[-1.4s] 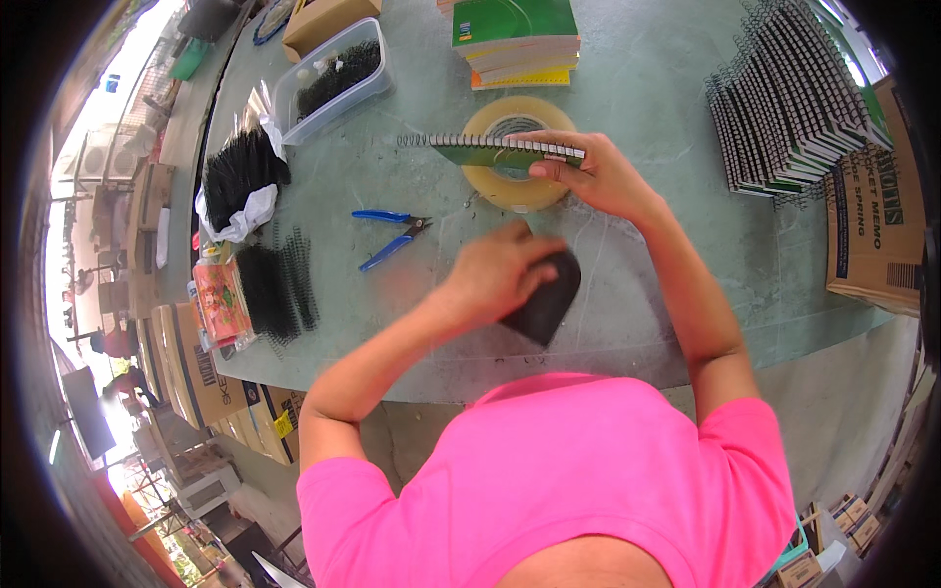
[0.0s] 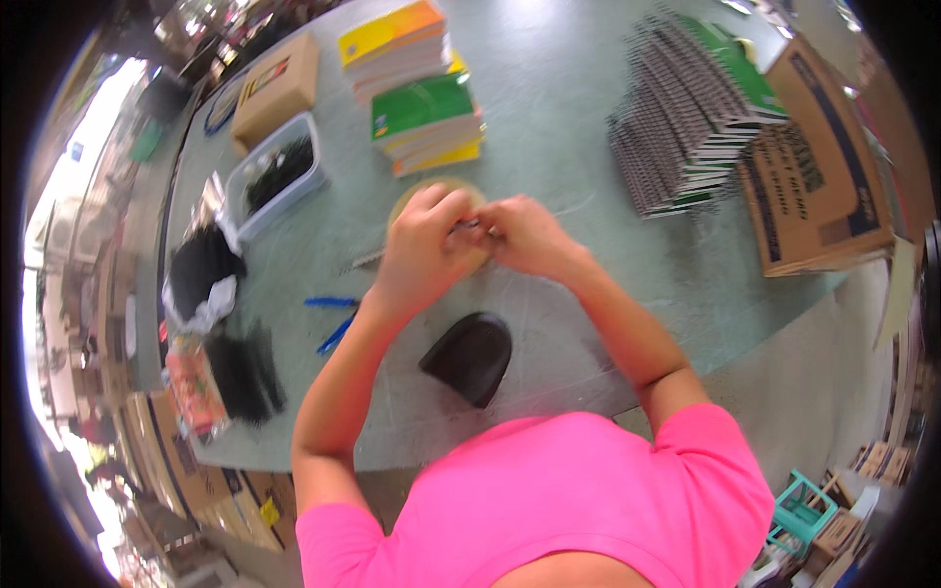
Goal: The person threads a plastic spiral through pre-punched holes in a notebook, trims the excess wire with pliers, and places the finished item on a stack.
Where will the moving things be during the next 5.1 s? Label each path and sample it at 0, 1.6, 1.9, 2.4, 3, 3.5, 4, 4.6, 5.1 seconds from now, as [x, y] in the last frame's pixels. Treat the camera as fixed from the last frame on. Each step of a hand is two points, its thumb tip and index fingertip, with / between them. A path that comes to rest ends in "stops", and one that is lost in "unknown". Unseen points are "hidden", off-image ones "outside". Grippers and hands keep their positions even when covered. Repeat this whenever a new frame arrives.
green notebook: [468, 235] [705, 58] stops
green notebook: [422, 106] [422, 106] [424, 101] [412, 204] [459, 203] [433, 223] [431, 226] [432, 228] [440, 225]
left hand: [466, 232]/[463, 212] [445, 289]/[444, 283] [450, 288]/[449, 281] [420, 243]/[420, 230] [464, 229]/[446, 215] [400, 260]/[378, 240] [266, 357]/[260, 365] [344, 288]/[322, 288] [311, 288]/[304, 276]
right hand: [466, 240]/[475, 231] [629, 4]/outside [434, 128]/[410, 104] [450, 197]/[449, 172] [486, 204]/[490, 165] [441, 224]/[441, 201] [438, 230]/[443, 210] [436, 239]/[442, 224] [422, 244]/[426, 228]

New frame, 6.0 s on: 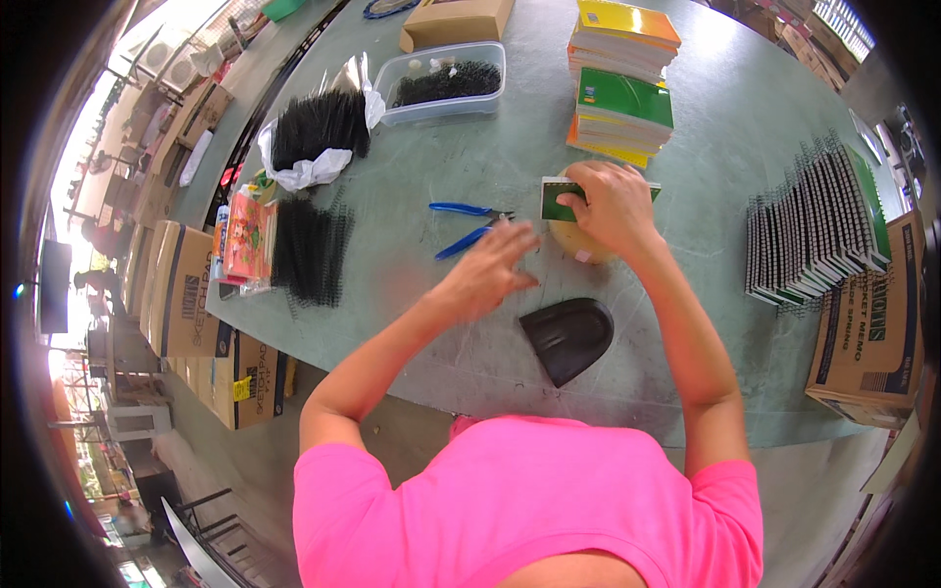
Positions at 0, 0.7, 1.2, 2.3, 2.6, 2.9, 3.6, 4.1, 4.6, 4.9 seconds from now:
black rubber pad: [568, 338] [568, 338] [568, 338] [568, 338] [577, 352] [548, 282] [570, 171] [615, 215] [608, 274] [626, 225]
green notebook: [595, 198] [600, 203] [599, 207] [598, 217] [594, 214] [591, 211] [620, 209] [643, 231] [617, 207] [651, 219]
black spiral coil: hidden [514, 171] [520, 193] [516, 191] [493, 178] [522, 174] [599, 206] [589, 195] [579, 184] [581, 181]
left hand: [505, 280]/[533, 279] [520, 197]/[511, 185] [527, 201]/[520, 197] [531, 194]/[520, 180] [581, 332]/[590, 306] [543, 260]/[566, 242] [569, 174]/[575, 135] [598, 193]/[617, 158] [598, 243]/[620, 219] [603, 203]/[626, 173]
right hand: [563, 199]/[578, 192] [561, 189]/[566, 183] [562, 190]/[566, 186] [553, 194]/[563, 183] [568, 200]/[571, 182] [616, 213]/[611, 194] [632, 216]/[632, 203] [642, 231]/[648, 201] [634, 218]/[633, 204] [638, 226]/[632, 205]

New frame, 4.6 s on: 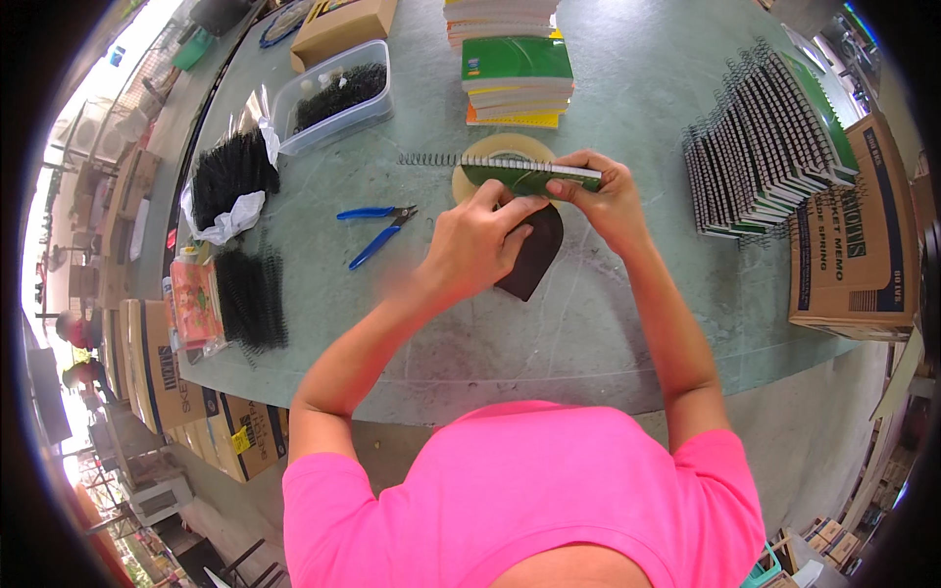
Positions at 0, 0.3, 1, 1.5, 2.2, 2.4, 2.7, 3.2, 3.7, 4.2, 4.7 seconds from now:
black rubber pad: [529, 253] [531, 198] [542, 204] [523, 287] stops
green notebook: [529, 176] [570, 180] [575, 182] [517, 200] [532, 178] [529, 181] [521, 178] [521, 181] [510, 176] [484, 182] [511, 185]
black spiral coil: [482, 163] [483, 160] [490, 166] [488, 171] [476, 172] [481, 179] [483, 173] [485, 175] [492, 164] [484, 167] [508, 181]
left hand: [513, 222]/[530, 191] [504, 180]/[518, 142] [521, 186]/[531, 152] [508, 185]/[511, 154] [529, 174]/[520, 167] [525, 178]/[514, 176] [517, 176]/[506, 159] [521, 171]/[510, 146] [538, 168]/[534, 146] [559, 182]/[561, 168] [483, 201]/[487, 182]
right hand: [550, 184]/[547, 169] [557, 191]/[546, 170] [555, 196]/[535, 171] [524, 187]/[523, 165] [550, 178]/[541, 165] [553, 180]/[544, 162] [549, 172]/[544, 154] [548, 169]/[539, 155] [553, 177]/[546, 172] [557, 183]/[547, 180] [557, 189]/[561, 165]

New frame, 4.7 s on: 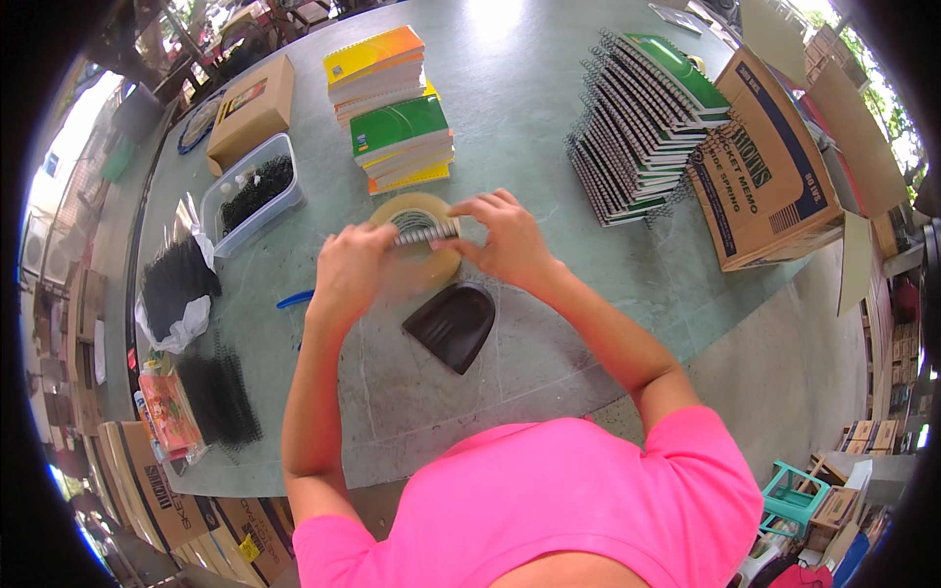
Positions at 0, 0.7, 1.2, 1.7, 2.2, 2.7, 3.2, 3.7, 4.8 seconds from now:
green notebook: [412, 240] [677, 67] stops
green notebook: [397, 125] [397, 125] [397, 125] [393, 148] [415, 230] [417, 229] [416, 239] [402, 236] [409, 231]
black spiral coil: [409, 237] [640, 61] [652, 79] stops
black spiral coil: hidden hidden hidden hidden hidden hidden hidden [272, 342] [346, 263]
left hand: [392, 261]/[391, 243] [409, 288]/[402, 261] [342, 318]/[338, 313] [353, 308]/[345, 301] [408, 254]/[393, 240] [412, 262]/[394, 241] [251, 409]/[244, 418] [243, 314]/[235, 298] [361, 256]/[355, 252]
right hand: [452, 231]/[450, 208] [648, 76]/[661, 60] [533, 46]/[535, 21] [417, 161]/[400, 146] [433, 224]/[431, 204] [394, 249]/[387, 229] [402, 253]/[402, 242] [399, 242]/[395, 231] [392, 246]/[380, 231]

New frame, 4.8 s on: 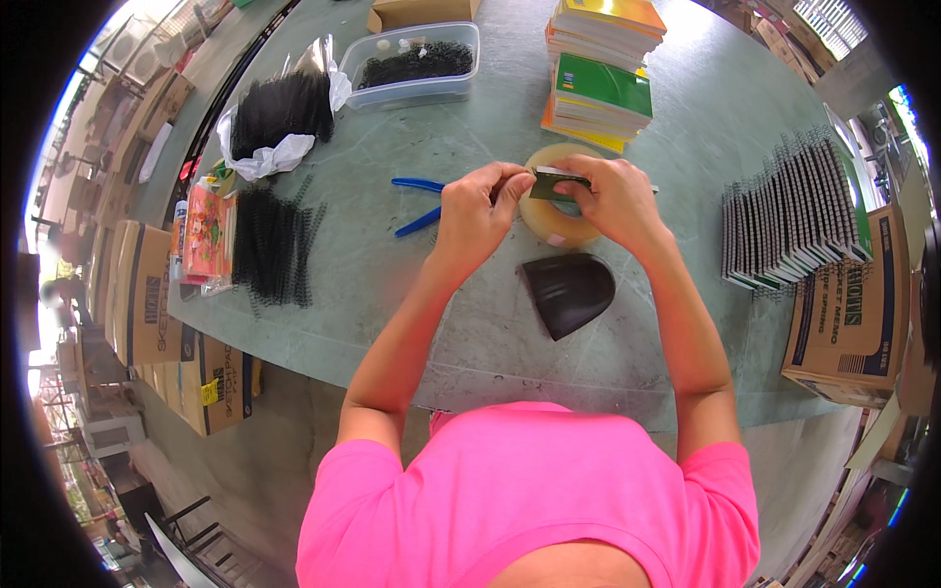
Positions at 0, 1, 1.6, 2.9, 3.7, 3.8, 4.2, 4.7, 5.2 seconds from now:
black rubber pad: [568, 293] [599, 303] [547, 226] [588, 256] [569, 330] stops
green notebook: [581, 185] [600, 188] [605, 196] [625, 225] [626, 207] [623, 205] [625, 205] [587, 195] [608, 168]
black spiral coil: [507, 179] [514, 166] [532, 154] hidden [610, 187] [608, 184] [609, 185] [577, 185] [597, 164]
left hand: [529, 181]/[520, 174] [587, 307]/[595, 266] [534, 205]/[556, 179] [579, 236]/[594, 208] [598, 200]/[604, 178] [596, 197]/[604, 174] [605, 191]/[613, 169] [632, 214]/[641, 203] [568, 201]/[562, 180]
right hand: [559, 189]/[553, 169] [541, 170]/[544, 150] [602, 203]/[593, 179] [592, 219]/[582, 195] [621, 211]/[626, 190] [614, 215]/[612, 198] [617, 208]/[613, 199] [616, 218]/[610, 213] [641, 185]/[638, 174]

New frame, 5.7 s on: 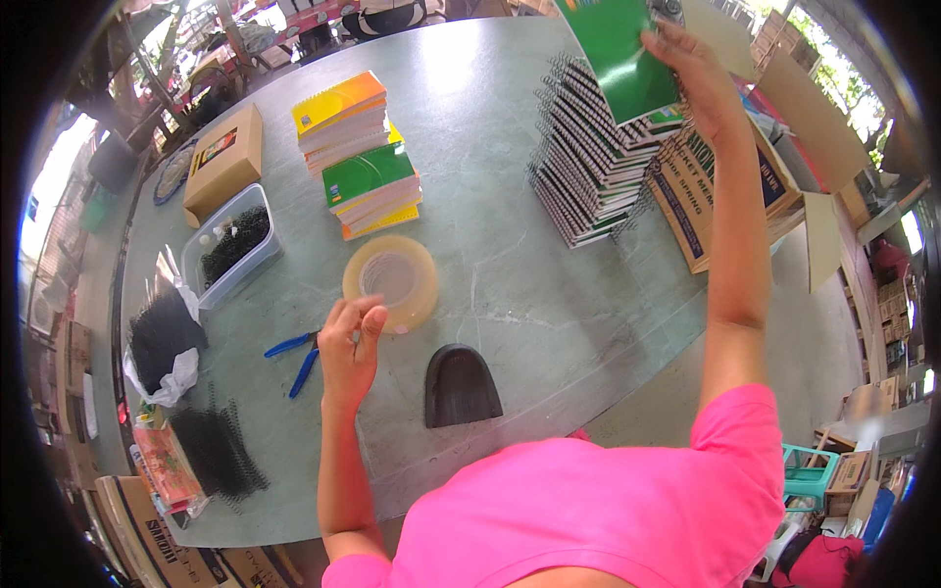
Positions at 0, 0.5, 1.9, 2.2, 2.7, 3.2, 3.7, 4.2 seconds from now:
green notebook: [623, 51] [634, 83] [572, 99] stops
green notebook: [368, 172] [368, 172] [404, 277] [396, 272] [389, 275] [396, 273] [387, 273] [386, 274]
black spiral coil: [584, 56] [608, 90] [578, 107] stops
black spiral coil: hidden hidden hidden hidden hidden [241, 446] [294, 328] [369, 363]
left hand: [385, 314]/[376, 303] [358, 328]/[356, 327] [394, 294]/[382, 282] [396, 289]/[390, 273] [245, 422]/[239, 425] [225, 405]/[217, 402] [301, 334]/[292, 324] [361, 358]/[350, 342]
right hand: [640, 36]/[625, 26] [651, 79]/[647, 69] [415, 285]/[408, 267] [375, 277]/[363, 244] [379, 282]/[374, 273] [392, 275]/[387, 265] [379, 274]/[377, 269] [375, 278]/[378, 270]

